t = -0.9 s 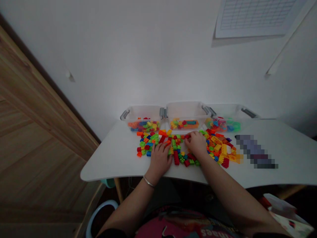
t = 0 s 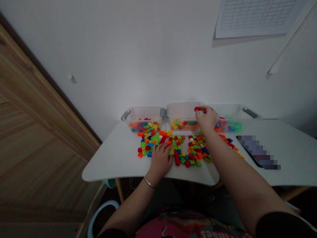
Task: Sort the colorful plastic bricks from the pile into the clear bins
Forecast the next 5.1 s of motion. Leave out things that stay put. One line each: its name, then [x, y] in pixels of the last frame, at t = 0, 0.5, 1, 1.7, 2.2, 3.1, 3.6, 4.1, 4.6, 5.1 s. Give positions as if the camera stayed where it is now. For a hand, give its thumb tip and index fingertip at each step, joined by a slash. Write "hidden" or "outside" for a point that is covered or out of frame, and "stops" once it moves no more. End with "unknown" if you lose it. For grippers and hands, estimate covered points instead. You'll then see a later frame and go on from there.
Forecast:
small red brick: [199, 109] [194, 123] [194, 123] [194, 123] [194, 123] hidden hidden hidden hidden hidden
lime green brick: hidden hidden hidden hidden [185, 139] [175, 147] [139, 116] [149, 118] hidden hidden
right hand: [197, 110]/[200, 108] [196, 114]/[198, 111] [184, 138]/[182, 137] [183, 142]/[183, 140] [185, 141]/[185, 138] [182, 150]/[181, 146] [185, 150]/[183, 146] stops

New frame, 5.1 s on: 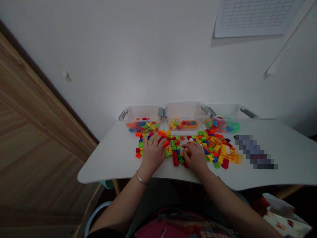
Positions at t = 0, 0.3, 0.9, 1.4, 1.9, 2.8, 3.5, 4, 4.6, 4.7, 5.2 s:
lime green brick: hidden hidden hidden hidden [206, 144] [181, 151] [137, 110] [149, 116] hidden hidden hidden
left hand: [164, 147]/[166, 138] [167, 156]/[168, 146] [168, 155]/[169, 146] [168, 155]/[168, 147] [168, 155]/[168, 144] [179, 150]/[179, 150] [137, 112]/[136, 111] [148, 117]/[147, 116] [149, 118]/[148, 114] [148, 119]/[148, 114] [168, 147]/[169, 140]
right hand: [184, 150]/[182, 148] [183, 150]/[182, 148] [199, 145]/[198, 142] [211, 149]/[211, 145] [205, 145]/[206, 143] [186, 153]/[184, 150] [186, 153]/[185, 153] [186, 153]/[184, 153] [186, 153]/[184, 153] [186, 153]/[184, 153] [183, 156]/[182, 153]

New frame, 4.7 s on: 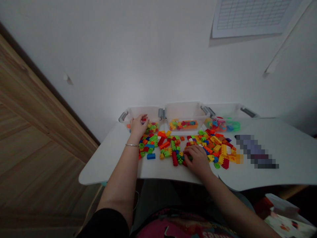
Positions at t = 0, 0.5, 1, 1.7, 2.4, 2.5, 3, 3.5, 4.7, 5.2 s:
small plastic brick: hidden hidden hidden hidden hidden hidden hidden [182, 146] [195, 107] hidden
left hand: [148, 120]/[147, 115] [167, 147]/[169, 141] [170, 157]/[172, 147] [169, 157]/[170, 146] [169, 157]/[171, 147] [169, 157]/[171, 147] [169, 157]/[171, 148] [169, 157]/[171, 148] [167, 156]/[168, 151] [167, 156]/[168, 151]
right hand: [185, 154]/[183, 153] [183, 157]/[182, 153] [183, 154]/[182, 150] [183, 152]/[182, 150] [183, 150]/[182, 147] [184, 150]/[182, 146] [181, 150]/[181, 149] [181, 148]/[180, 144] [195, 108]/[194, 106] [191, 112]/[188, 110]

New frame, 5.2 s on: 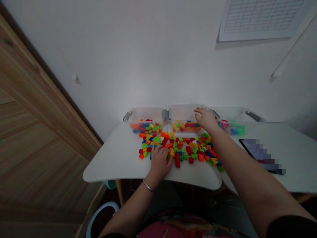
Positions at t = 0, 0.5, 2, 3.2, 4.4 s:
small plastic brick: hidden hidden [183, 147] [196, 113] hidden
right hand: [195, 114]/[193, 112] [178, 147]/[173, 141] [184, 149]/[183, 145] [195, 114]/[196, 113] [181, 155]/[178, 152]

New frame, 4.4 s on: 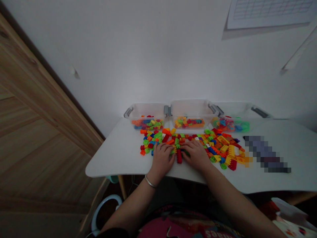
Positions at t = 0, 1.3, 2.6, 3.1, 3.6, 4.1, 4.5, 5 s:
small blue brick: hidden [183, 147] [198, 104] [197, 108] hidden hidden hidden hidden
right hand: [183, 151]/[180, 149] [184, 149]/[183, 144] [196, 106]/[197, 104] [195, 110]/[196, 106] [197, 116]/[197, 109] [179, 154]/[176, 147] [178, 156]/[177, 150] [180, 153]/[181, 146]

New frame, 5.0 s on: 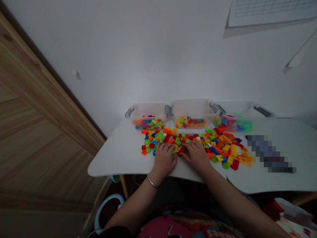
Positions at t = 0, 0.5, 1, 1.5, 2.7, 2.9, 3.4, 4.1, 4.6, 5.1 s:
long red brick: [181, 151] [181, 152] [183, 151] [202, 119] hidden hidden hidden hidden hidden hidden
right hand: [181, 152]/[182, 146] [181, 153]/[181, 146] [185, 152]/[182, 148] [205, 122]/[208, 120] [200, 115]/[200, 113] [197, 136]/[196, 134] [190, 153]/[191, 146] [188, 152]/[186, 144] [188, 150]/[186, 148] [188, 151]/[186, 149]

